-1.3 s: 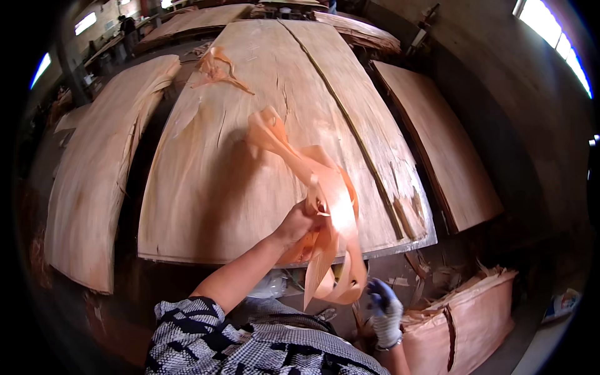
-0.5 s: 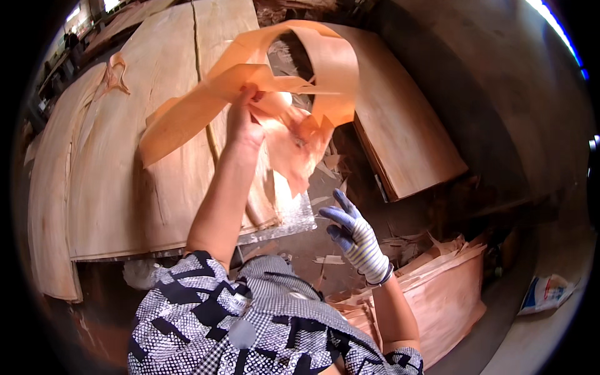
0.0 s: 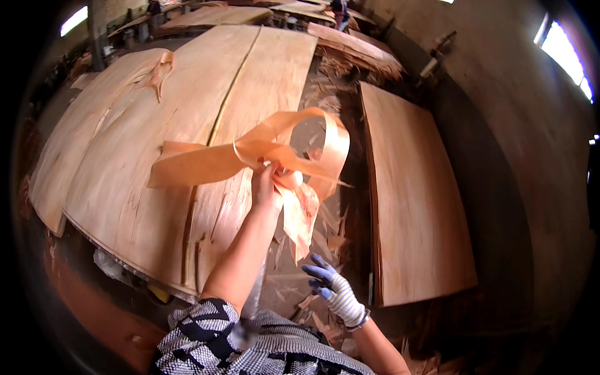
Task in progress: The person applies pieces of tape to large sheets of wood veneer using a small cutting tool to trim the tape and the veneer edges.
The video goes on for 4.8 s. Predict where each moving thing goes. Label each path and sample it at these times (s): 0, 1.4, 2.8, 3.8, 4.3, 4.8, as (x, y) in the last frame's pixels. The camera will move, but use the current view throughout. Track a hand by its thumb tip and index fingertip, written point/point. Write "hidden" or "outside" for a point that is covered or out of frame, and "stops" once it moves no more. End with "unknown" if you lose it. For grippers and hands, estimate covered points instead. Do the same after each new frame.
torn orange veneer sheet: (272, 157) (235, 125) (218, 128) (196, 136) stops
small black knife: hidden hidden hidden hidden (152, 148) (184, 133)
left hand: (275, 163)/(270, 154) (250, 111)/(241, 111) (195, 116)/(198, 117) (179, 122)/(167, 121) (151, 153)/(140, 152) (175, 131)/(167, 130)
right hand: (316, 289)/(306, 269) (286, 37)/(281, 33) (220, 87)/(208, 84) (189, 107)/(187, 108) (157, 144)/(157, 145) (186, 129)/(186, 130)

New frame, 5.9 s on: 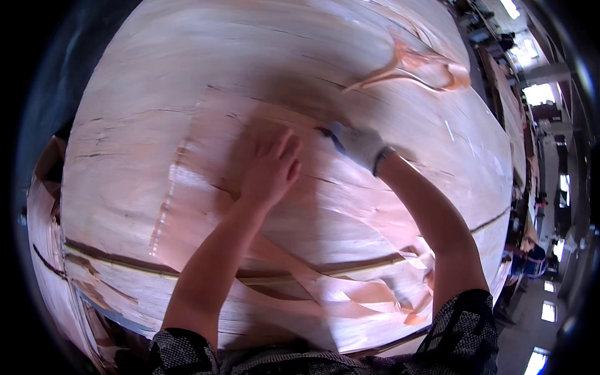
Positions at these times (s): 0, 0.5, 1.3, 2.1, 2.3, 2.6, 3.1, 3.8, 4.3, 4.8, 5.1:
torn orange veneer sheet: (305, 183) (305, 183) (307, 211) (290, 286) (199, 309) (121, 231) (98, 159) (81, 143) (78, 148) stops
small black knife: (323, 131) (413, 208) (436, 293) (460, 311) (439, 286) (202, 178) (127, 66) (126, 139) (101, 166) (210, 158) (125, 137)
left hand: (296, 163)/(297, 142) (288, 163)/(292, 140) (280, 154)/(290, 131) (211, 250)/(220, 222) (127, 288)/(126, 266) (63, 221)/(67, 214) (62, 160)/(63, 162) (96, 171)/(98, 152) (84, 159)/(80, 142) (97, 155)/(84, 137) (96, 156)/(80, 136)
right hand: (336, 144)/(337, 137) (412, 212)/(417, 204) (427, 297)/(433, 292) (451, 313)/(456, 308) (426, 293)/(431, 290) (198, 195)/(220, 192) (124, 77)/(136, 73) (120, 156)/(125, 148) (104, 167)/(108, 162) (208, 163)/(215, 154) (127, 144)/(132, 135)

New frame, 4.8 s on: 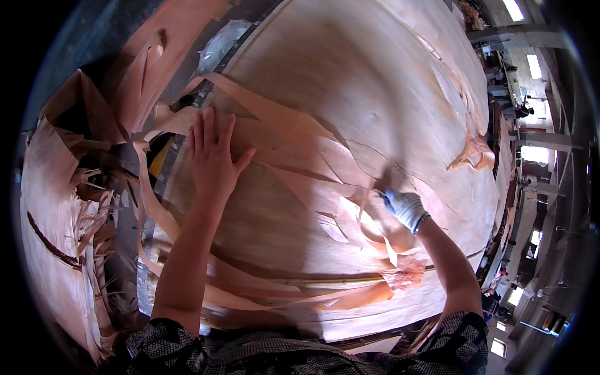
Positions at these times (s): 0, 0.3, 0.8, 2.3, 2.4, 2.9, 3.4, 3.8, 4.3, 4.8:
torn orange veneer sheet: (277, 145) (277, 145) (277, 145) (253, 120) (248, 113) (215, 233) (213, 228) (179, 226) (145, 154) (139, 227)
small black knife: (381, 194) (315, 151) (317, 163) (342, 226) (341, 239) (326, 302) (307, 306) (130, 315) (254, 224) (129, 285)
wedge-shaped veneer offcut: hidden hidden hidden (376, 228) (381, 232) (351, 250) stops
left hand: (245, 149)/(228, 116) (245, 150)/(221, 113) (241, 151)/(226, 114) (261, 149)/(269, 133) (246, 143)/(249, 129) (81, 140)/(78, 122) (116, 228)/(122, 213) (136, 289)/(150, 284) (52, 69)/(56, 75) (171, 81)/(174, 81)
right hand: (380, 198)/(386, 193) (324, 162)/(329, 155) (325, 172)/(330, 165) (342, 234)/(345, 225) (344, 243)/(346, 241) (324, 308)/(338, 291) (298, 310)/(305, 309) (124, 327)/(131, 310) (236, 229)/(254, 227) (146, 294)/(155, 303)

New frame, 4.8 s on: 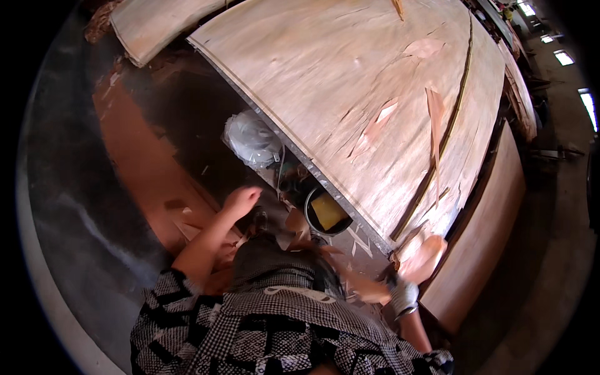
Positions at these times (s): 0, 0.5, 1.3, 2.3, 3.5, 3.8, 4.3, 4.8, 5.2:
small black knife: (392, 277) (344, 294) (279, 233) hidden (392, 230) (395, 207) (378, 215) (367, 158) (367, 171)
white tape strip: hidden (275, 175) (278, 200) (372, 310) (392, 210) (380, 203) (364, 195) (354, 186) (359, 205)
left hand: (259, 194)/(258, 192) (274, 159)/(274, 158) (271, 206)/(277, 214) (316, 233)/(329, 216) (382, 219)/(380, 215) (388, 190)/(385, 191) (361, 177)/(359, 177) (341, 156)/(347, 135) (355, 176)/(365, 163)
right hand: (402, 266)/(410, 263) (342, 298)/(345, 290) (279, 237)/(279, 230) (387, 345)/(386, 346) (407, 204)/(402, 200) (395, 187)/(398, 172) (369, 189)/(367, 191) (356, 158)/(361, 161) (363, 174)/(367, 175)

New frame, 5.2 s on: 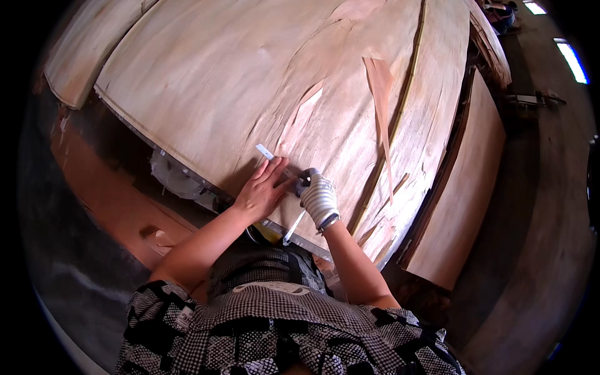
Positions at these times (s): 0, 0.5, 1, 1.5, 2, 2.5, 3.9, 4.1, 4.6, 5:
small black knife: (302, 177) (312, 125) (320, 140) (355, 109) (368, 95) (385, 283) (487, 213) (484, 187) (449, 70) (393, 28)
white tape strip: (296, 221) (302, 188) (306, 188) (346, 146) (347, 130) (399, 260) (489, 194) (479, 172) (442, 70) (368, 20)
long bamboo stick: (402, 101) (402, 101) (402, 101) (402, 101) (402, 101) (402, 101) (431, 55) (410, 58) (409, 70) (414, 67)
left hand: (283, 191)/(293, 174) (259, 136)/(260, 113) (283, 139)/(284, 121) (298, 132)/(304, 117) (311, 94)/(315, 85) (296, 105)/(296, 83) (377, 115)/(373, 102) (379, 113)/(372, 109) (384, 120)/(379, 115) (363, 88)/(357, 79)
right hand: (297, 183)/(303, 180) (298, 130)/(299, 133) (308, 142)/(316, 141) (346, 112)/(344, 114) (360, 97)/(360, 98) (397, 262)/(396, 260) (488, 198)/(487, 195) (480, 174)/(479, 171) (444, 71)/(442, 71) (375, 21)/(374, 24)

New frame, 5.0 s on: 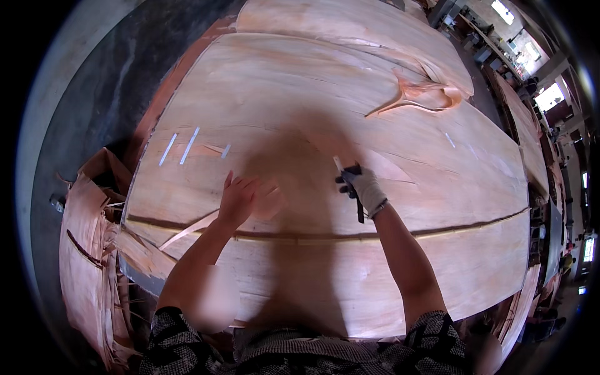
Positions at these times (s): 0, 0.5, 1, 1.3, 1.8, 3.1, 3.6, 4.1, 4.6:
small black knife: (359, 197) (320, 148) (370, 166) (387, 193) (416, 212) (326, 161) (350, 236) (356, 190) (276, 299)
white tape strip: (338, 165) (317, 171) (360, 171) (375, 183) (411, 193) (309, 151) hidden hidden hidden
long bamboo stick: (323, 240) (323, 240) (323, 240) (323, 240) (323, 240) (323, 240) (327, 240) (305, 192) (275, 203)
wedge-shaped veneer offcut: (255, 204) (255, 204) (255, 204) (255, 204) (255, 204) (255, 204) (267, 226) (206, 357) (184, 322)
left hand: (254, 193)/(259, 183) (299, 149)/(306, 136) (351, 158)/(356, 147) (355, 169)/(360, 157) (390, 190)/(395, 181) (303, 160)/(308, 146) (258, 229)/(260, 224) (205, 365)/(203, 362) (161, 306)/(152, 292)
right hand: (344, 172)/(343, 175) (310, 141)/(314, 148) (358, 156)/(361, 160) (373, 175)/(374, 185) (413, 193)/(412, 196) (326, 166)/(332, 166) (350, 243)/(351, 239) (352, 193)/(351, 186) (279, 305)/(275, 297)

